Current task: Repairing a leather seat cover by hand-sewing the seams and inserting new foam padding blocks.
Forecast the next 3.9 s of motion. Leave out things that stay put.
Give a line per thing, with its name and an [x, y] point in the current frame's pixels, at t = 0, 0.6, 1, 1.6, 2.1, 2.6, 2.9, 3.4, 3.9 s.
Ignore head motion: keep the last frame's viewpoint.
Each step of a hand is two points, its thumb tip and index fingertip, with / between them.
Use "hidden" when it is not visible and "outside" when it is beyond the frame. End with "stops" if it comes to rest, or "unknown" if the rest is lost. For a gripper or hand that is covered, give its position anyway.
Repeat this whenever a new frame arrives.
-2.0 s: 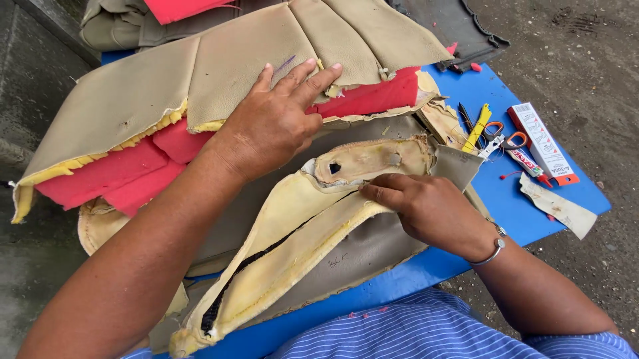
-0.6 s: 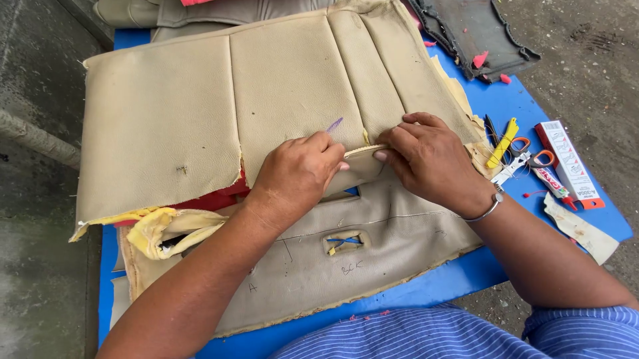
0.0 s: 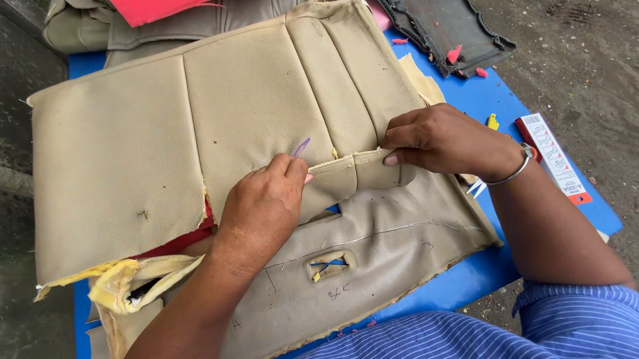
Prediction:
long beige leather side strip with yellow backing: [305, 197] [292, 200] [287, 204] [287, 205] [285, 203] [289, 193] [281, 206] [299, 208] [275, 209]
left hand: [306, 180]/[297, 181] [372, 184]/[356, 169] [366, 189]/[365, 178] [368, 190]/[366, 177] [363, 179]/[369, 153] [360, 158]/[346, 151] [353, 166]/[344, 154] [250, 239]/[232, 232] [233, 208]/[214, 217]
right hand: [383, 162]/[383, 158] [410, 155]/[401, 142] [412, 174]/[390, 157] [406, 195]/[413, 182] [432, 166]/[426, 163] [412, 139]/[416, 128] [357, 159]/[363, 149] [362, 151]/[366, 147] [344, 176]/[332, 160]

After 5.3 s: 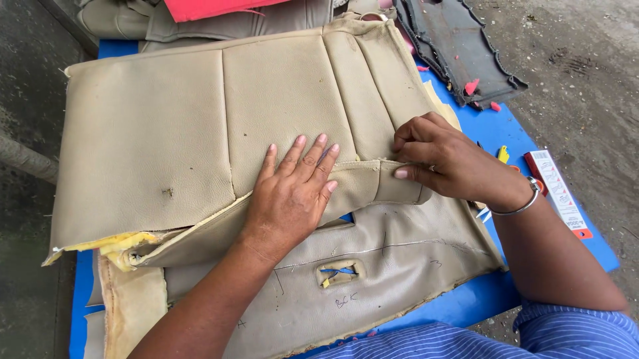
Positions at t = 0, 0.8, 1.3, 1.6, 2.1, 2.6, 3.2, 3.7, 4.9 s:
long beige leather side strip with yellow backing: [295, 201] [296, 197] [293, 207] [307, 217] [290, 220] [291, 222] [291, 221] [290, 219] [298, 210]
left hand: [334, 184]/[337, 147] [334, 184]/[338, 149] [335, 181]/[336, 151] [311, 211]/[301, 174] [189, 261]/[172, 256] [178, 267]/[169, 259] [153, 233]/[132, 235] [125, 234]/[156, 230] [188, 219]/[178, 217]
right hand: [387, 174]/[394, 162] [413, 161]/[428, 161] [330, 171]/[325, 130] [298, 194]/[281, 139] [292, 219]/[267, 154] [290, 217]/[265, 154] [290, 217]/[265, 153] [287, 217]/[264, 153] [293, 193]/[303, 183]

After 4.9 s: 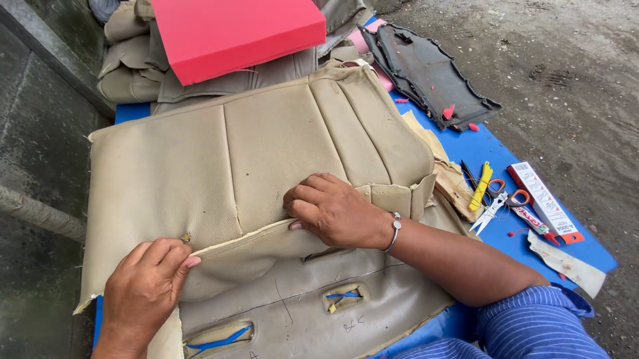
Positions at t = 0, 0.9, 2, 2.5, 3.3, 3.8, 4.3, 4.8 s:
long beige leather side strip with yellow backing: [295, 237] [279, 238] [275, 236] [283, 237] [289, 234] [285, 235] [292, 232] [300, 234]
left hand: [196, 256]/[187, 255] [178, 266]/[159, 259] [126, 279]/[127, 286] [257, 257]/[207, 212] [268, 213]/[264, 185] [278, 225]/[296, 207] [273, 230]/[297, 207] [295, 220]/[295, 211]
right hand: [287, 222]/[296, 212] [244, 268]/[209, 250] [241, 263]/[201, 247] [248, 257]/[211, 226] [312, 216]/[314, 195] [307, 208]/[318, 196] [358, 204]/[362, 192] [352, 200]/[367, 173]

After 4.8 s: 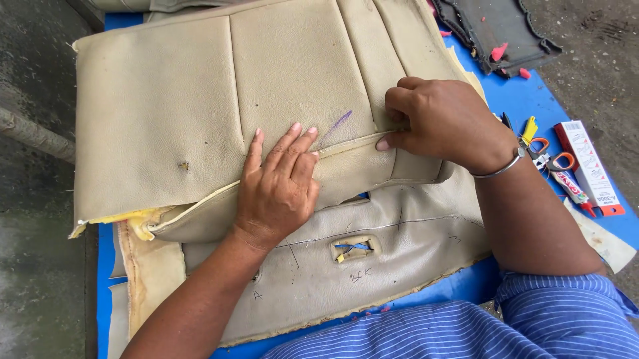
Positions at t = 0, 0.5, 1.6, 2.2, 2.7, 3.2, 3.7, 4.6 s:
long beige leather side strip with yellow backing: [319, 182] [323, 178] [324, 175] [321, 176] [327, 179] [317, 189] stops
left hand: [317, 166]/[318, 155] [328, 161]/[315, 161] [323, 157]/[316, 158] [325, 161]/[317, 157] [326, 162]/[317, 159] [315, 162]/[308, 147] [246, 207]/[233, 179] [181, 196]/[167, 188]
right hand: [382, 148]/[404, 118] [431, 160]/[432, 143] [437, 122]/[429, 122] [379, 114]/[387, 113] [378, 116]/[387, 117] [327, 159]/[327, 132] [324, 159]/[320, 136] [252, 183]/[262, 176]

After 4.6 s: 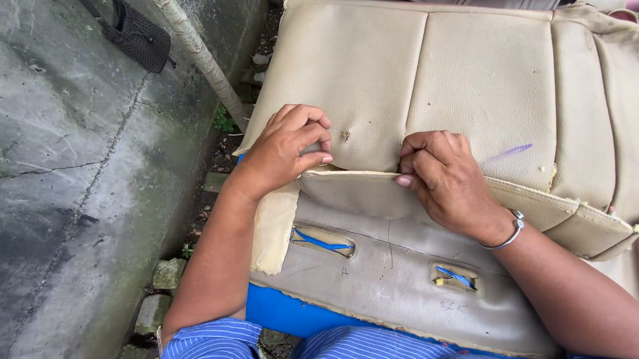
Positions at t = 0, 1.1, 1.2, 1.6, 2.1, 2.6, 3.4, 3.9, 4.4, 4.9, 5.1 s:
small beige leather flap with cream backing: [275, 227] [275, 227] [275, 227] [275, 227] [275, 227] [275, 227] [271, 215] [306, 147] [285, 132] [287, 136] [284, 159]
left hand: [329, 161]/[323, 149] [287, 158]/[284, 161] [286, 154]/[283, 158] [283, 141]/[281, 149] [276, 128]/[276, 113] [231, 129]/[228, 114] [248, 213]/[253, 194] [291, 141]/[277, 108] [334, 146]/[325, 119] [286, 137]/[274, 115] [264, 141]/[259, 144]
right hand: [396, 176]/[408, 173] [400, 170]/[412, 170] [401, 170]/[413, 170] [405, 165]/[416, 166] [403, 163]/[415, 165] [395, 165]/[409, 166] [360, 191]/[331, 176] [356, 193]/[329, 171] [357, 188]/[338, 167] [334, 142]/[335, 143] [351, 96]/[355, 103]

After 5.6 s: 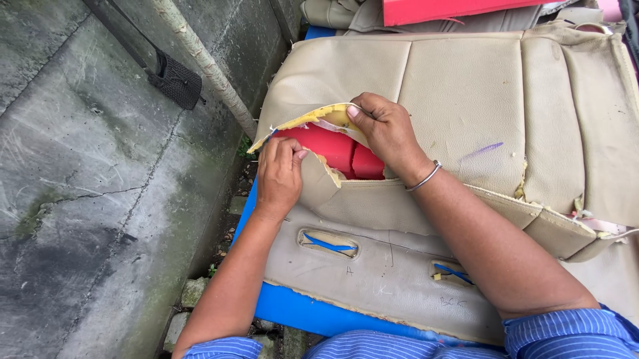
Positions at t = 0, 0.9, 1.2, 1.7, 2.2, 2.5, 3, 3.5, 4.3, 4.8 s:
long beige leather side strip with yellow backing: [449, 209] [449, 214] [445, 215] [451, 233] [449, 205] [443, 203] [441, 198] [441, 198] [441, 202] [439, 205]
left hand: [305, 150]/[299, 150] [245, 108]/[246, 99] [327, 119]/[357, 112] [355, 149]/[367, 162] [361, 186]/[358, 173] [361, 169]/[356, 166] [365, 164]/[359, 163] [391, 175]/[392, 168] [408, 173]/[387, 168] [416, 178]/[435, 177]
right hand: [352, 106]/[347, 113] [336, 183]/[333, 175] [338, 181]/[336, 171] [390, 204]/[391, 201] [388, 170]/[395, 168] [414, 168]/[433, 166] [470, 168]/[479, 170] [464, 167]/[471, 170] [521, 186]/[532, 186] [515, 185]/[530, 182]

